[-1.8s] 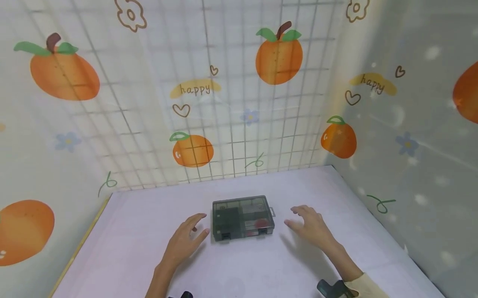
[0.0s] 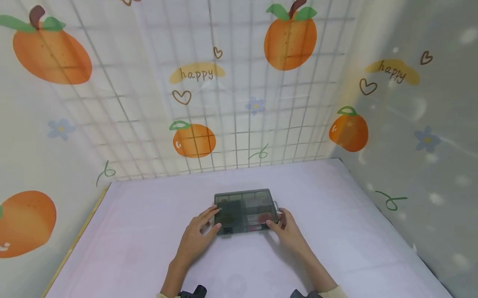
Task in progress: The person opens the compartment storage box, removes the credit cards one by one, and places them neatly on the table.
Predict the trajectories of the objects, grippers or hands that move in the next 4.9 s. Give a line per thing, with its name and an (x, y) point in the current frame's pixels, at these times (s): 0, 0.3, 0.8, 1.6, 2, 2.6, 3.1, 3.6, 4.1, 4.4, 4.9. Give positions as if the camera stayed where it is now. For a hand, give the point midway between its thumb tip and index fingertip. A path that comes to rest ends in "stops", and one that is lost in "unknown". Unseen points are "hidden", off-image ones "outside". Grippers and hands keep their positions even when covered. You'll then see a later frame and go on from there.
right hand: (272, 214) (272, 214) (271, 214) (273, 216) (278, 220) (253, 233) (229, 233) (223, 231) (223, 237) (229, 238) (264, 215)

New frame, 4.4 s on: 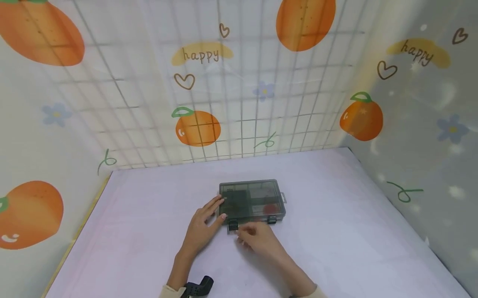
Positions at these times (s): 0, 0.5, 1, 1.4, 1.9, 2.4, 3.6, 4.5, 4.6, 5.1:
right hand: (236, 231) (272, 208) (276, 209) (278, 203) (279, 197) (279, 191) (275, 166) (274, 158) (273, 157) (273, 150)

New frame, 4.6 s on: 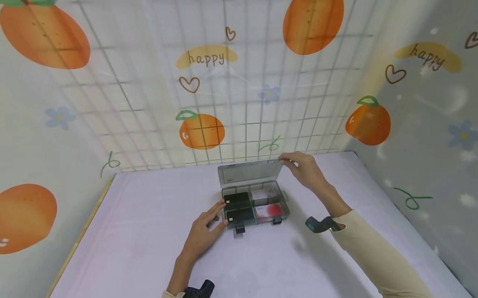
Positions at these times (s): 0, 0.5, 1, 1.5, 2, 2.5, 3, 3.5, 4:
right hand: (278, 161) (278, 154) (274, 149) (270, 149) (269, 154) (270, 161) (271, 158) (263, 170) (252, 194)

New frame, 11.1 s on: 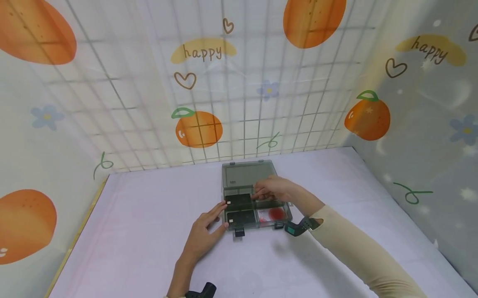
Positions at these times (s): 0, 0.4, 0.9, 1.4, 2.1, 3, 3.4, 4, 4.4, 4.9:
black credit card: (238, 199) (238, 200) (238, 200) (238, 199) (238, 200) (238, 197) (240, 194) (245, 188) (245, 196) (246, 210)
right hand: (253, 189) (252, 191) (250, 189) (252, 190) (251, 187) (245, 194) (246, 191) (256, 188) (257, 195) (257, 209)

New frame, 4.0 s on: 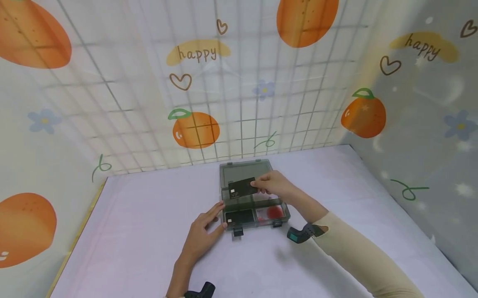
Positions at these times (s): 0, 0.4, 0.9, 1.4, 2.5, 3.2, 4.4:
black credit card: (243, 188) (243, 195) (243, 209) (244, 222) (245, 244) stops
right hand: (253, 188) (254, 194) (254, 208) (255, 220) (256, 242) (253, 245) (256, 246)

